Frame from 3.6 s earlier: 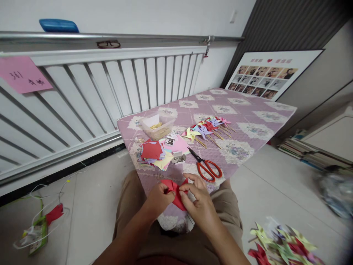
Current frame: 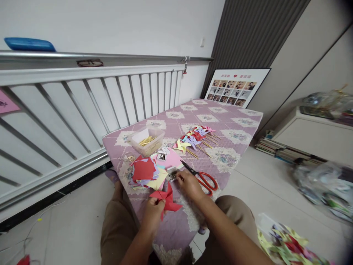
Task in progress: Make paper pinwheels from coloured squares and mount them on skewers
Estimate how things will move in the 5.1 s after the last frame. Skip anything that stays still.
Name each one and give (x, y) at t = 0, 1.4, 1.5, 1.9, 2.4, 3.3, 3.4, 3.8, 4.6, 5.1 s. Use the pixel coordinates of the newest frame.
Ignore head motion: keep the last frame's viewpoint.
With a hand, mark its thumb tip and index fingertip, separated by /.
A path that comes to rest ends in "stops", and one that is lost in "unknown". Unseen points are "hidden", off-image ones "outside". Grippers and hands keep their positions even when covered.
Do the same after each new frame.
red paper pinwheel: (166, 200) (166, 202) (166, 202) (169, 199) (176, 192) (189, 181) stops
right hand: (179, 178)/(176, 180) (183, 186)/(182, 189) (182, 188)/(181, 192) (185, 186)/(185, 190) (202, 181)/(202, 185) (197, 184)/(194, 186) (194, 185)/(193, 187) stops

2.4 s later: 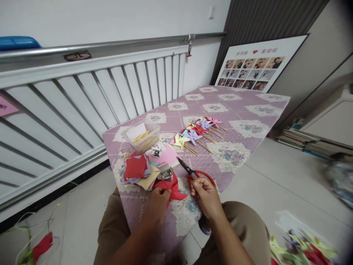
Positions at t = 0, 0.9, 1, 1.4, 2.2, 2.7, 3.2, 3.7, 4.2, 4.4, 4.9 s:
red paper pinwheel: (165, 191) (180, 180) (180, 181) (178, 181) (178, 182) (178, 182) (177, 183) (177, 184) (180, 184) (181, 183) (183, 192)
right hand: (193, 181)/(194, 186) (187, 185)/(184, 187) (184, 185)/(182, 188) (182, 185)/(180, 189) (182, 186)/(181, 189) (183, 187)/(182, 190) (182, 187)/(182, 192) (182, 188)/(181, 192) (183, 188)/(187, 180) (182, 188)/(184, 174) (180, 192)/(176, 189)

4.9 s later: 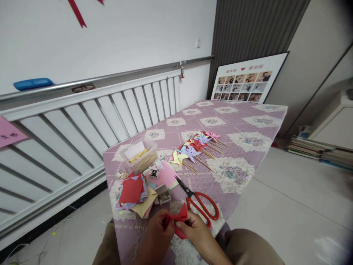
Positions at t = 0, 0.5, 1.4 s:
right hand: (174, 222)/(171, 217) (175, 227)/(173, 225) (177, 224)/(176, 224)

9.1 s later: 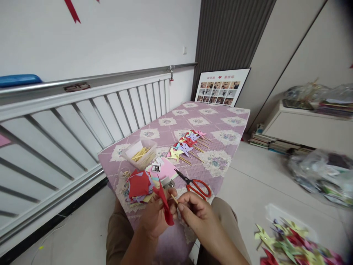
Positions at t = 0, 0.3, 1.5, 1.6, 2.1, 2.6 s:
red paper pinwheel: (164, 202) (159, 203) (157, 209) (157, 208) (158, 206) (155, 208)
wooden skewer: (176, 202) (170, 204) (163, 207) (163, 207) (164, 205) (162, 208)
left hand: (164, 198)/(166, 201) (162, 203)/(162, 206) (157, 203)/(157, 206) stops
right hand: (176, 202)/(177, 210) (169, 205)/(173, 212) (162, 206)/(169, 214) (162, 206)/(168, 214) (165, 207)/(168, 213) (167, 210)/(168, 219)

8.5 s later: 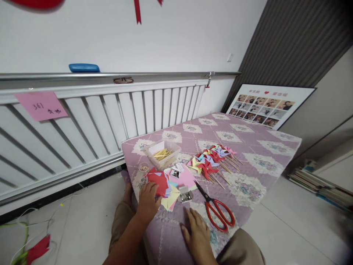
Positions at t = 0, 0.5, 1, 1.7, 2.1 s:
left hand: (157, 196)/(159, 186) (159, 195)/(160, 187) (155, 188)/(158, 187) (151, 183)/(151, 182) (157, 196)/(161, 195)

